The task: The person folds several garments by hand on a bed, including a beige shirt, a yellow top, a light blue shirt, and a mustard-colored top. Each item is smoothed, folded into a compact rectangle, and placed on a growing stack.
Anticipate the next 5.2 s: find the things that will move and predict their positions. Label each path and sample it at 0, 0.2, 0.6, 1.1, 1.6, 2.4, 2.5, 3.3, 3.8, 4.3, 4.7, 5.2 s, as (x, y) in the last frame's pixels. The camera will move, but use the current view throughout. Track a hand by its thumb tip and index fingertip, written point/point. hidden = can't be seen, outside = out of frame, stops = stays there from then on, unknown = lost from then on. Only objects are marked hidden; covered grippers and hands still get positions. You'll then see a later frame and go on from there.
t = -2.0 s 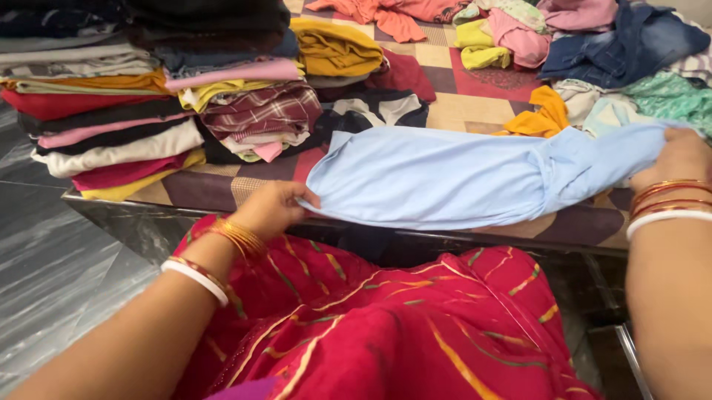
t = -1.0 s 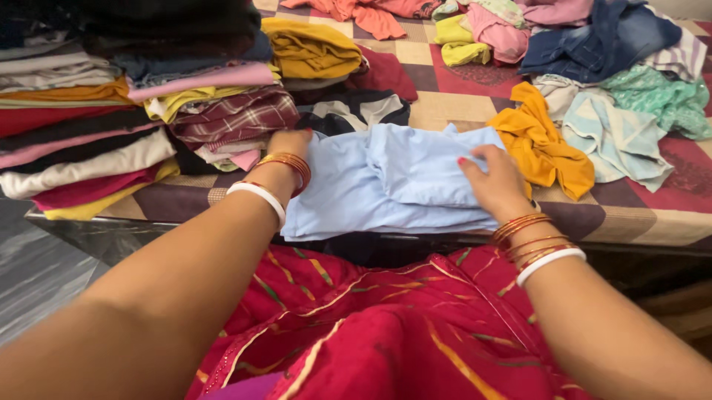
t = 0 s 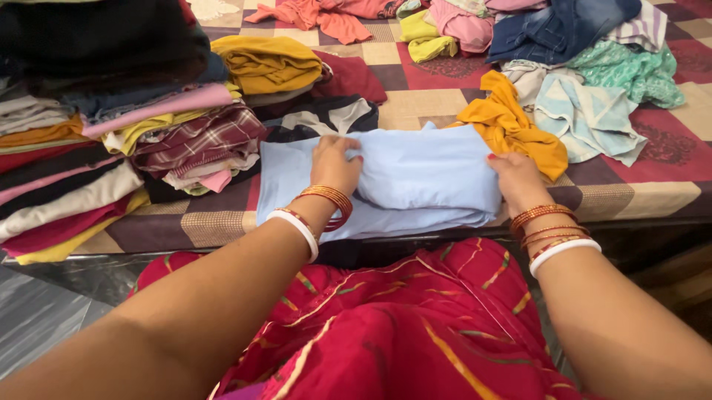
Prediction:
light blue shirt: (384, 183) (383, 181) (338, 187) (282, 192) (286, 192) (306, 197) (303, 196) (315, 188) (253, 163) (328, 117) (390, 72) (266, 60)
left hand: (360, 158)/(357, 141) (361, 161)/(353, 140) (278, 153)/(297, 156) (284, 203)/(267, 168) (309, 194)/(296, 161) (313, 192)/(288, 161) (313, 191)/(288, 161) (313, 191)/(288, 161) (307, 173)/(331, 169) (344, 144)/(324, 119) (305, 195)/(291, 165) (298, 194)/(292, 170)
right hand: (487, 158)/(484, 159) (472, 168)/(474, 174) (377, 147)/(382, 122) (318, 182)/(318, 158) (311, 193)/(309, 150) (373, 230)/(376, 190) (374, 229)/(376, 206) (368, 184)/(370, 181) (265, 161)/(257, 139) (332, 134)/(335, 120) (412, 53)/(407, 44) (255, 94)/(260, 68)

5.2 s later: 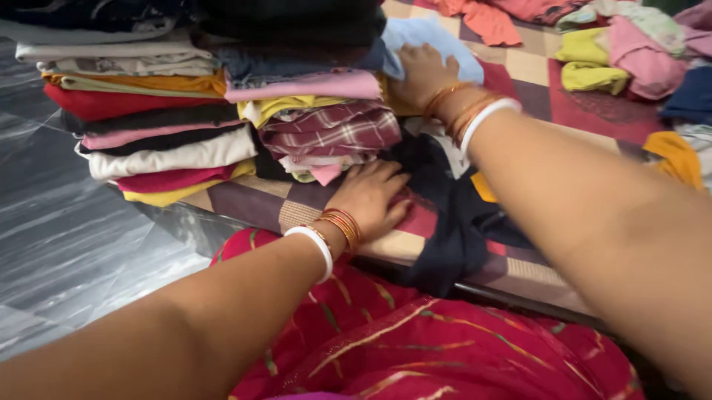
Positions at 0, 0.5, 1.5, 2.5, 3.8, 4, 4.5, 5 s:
light blue shirt: (434, 47) (437, 43) (595, 234) stops
mustard long-sleeved top: (674, 158) (674, 158) outside hidden hidden hidden hidden hidden
right hand: (388, 74)/(401, 44) (392, 95)/(396, 51) (684, 107)/(701, 112) (396, 267)/(400, 185) outside outside unknown

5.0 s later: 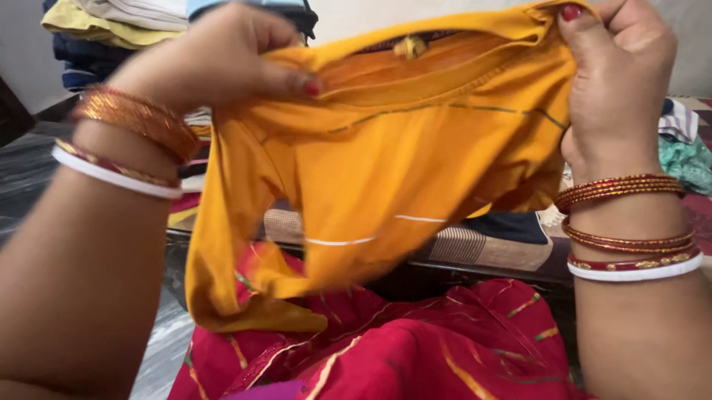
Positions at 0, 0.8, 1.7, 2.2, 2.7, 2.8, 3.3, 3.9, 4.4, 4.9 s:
mustard long-sleeved top: (389, 156) (380, 188) (392, 202) (354, 168) (321, 167) (315, 167) (324, 182) (341, 185) (382, 189) (455, 136)
left hand: (314, 91)/(302, 79) (288, 48)/(307, 58) (418, 98)/(403, 75) (359, 18)/(362, 16) unknown
right hand: (565, 11)/(563, 28) (516, 87)/(519, 94) (443, 92)/(428, 71) (392, 126)/(384, 106) (421, 73)/(426, 68) (417, 80)/(419, 71) (384, 117)/(380, 114) (416, 88)/(423, 65) (398, 71)/(386, 70) outside

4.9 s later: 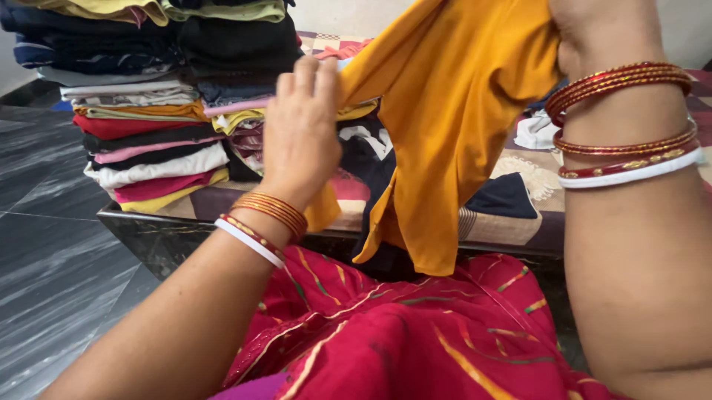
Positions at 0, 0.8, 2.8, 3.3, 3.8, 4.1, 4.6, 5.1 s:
mustard long-sleeved top: (451, 122) (409, 158) (456, 108) (455, 131) (456, 133) (449, 133) (457, 131) (446, 123)
left hand: (319, 115)/(331, 59) (376, 109)/(356, 88) (325, 127)/(325, 124) (403, 163)/(403, 145) (404, 155)/(405, 146) (384, 136)/(382, 124) (439, 193)/(419, 184) (344, 121)/(343, 117)
right hand: outside (405, 14)/(398, 13) unknown

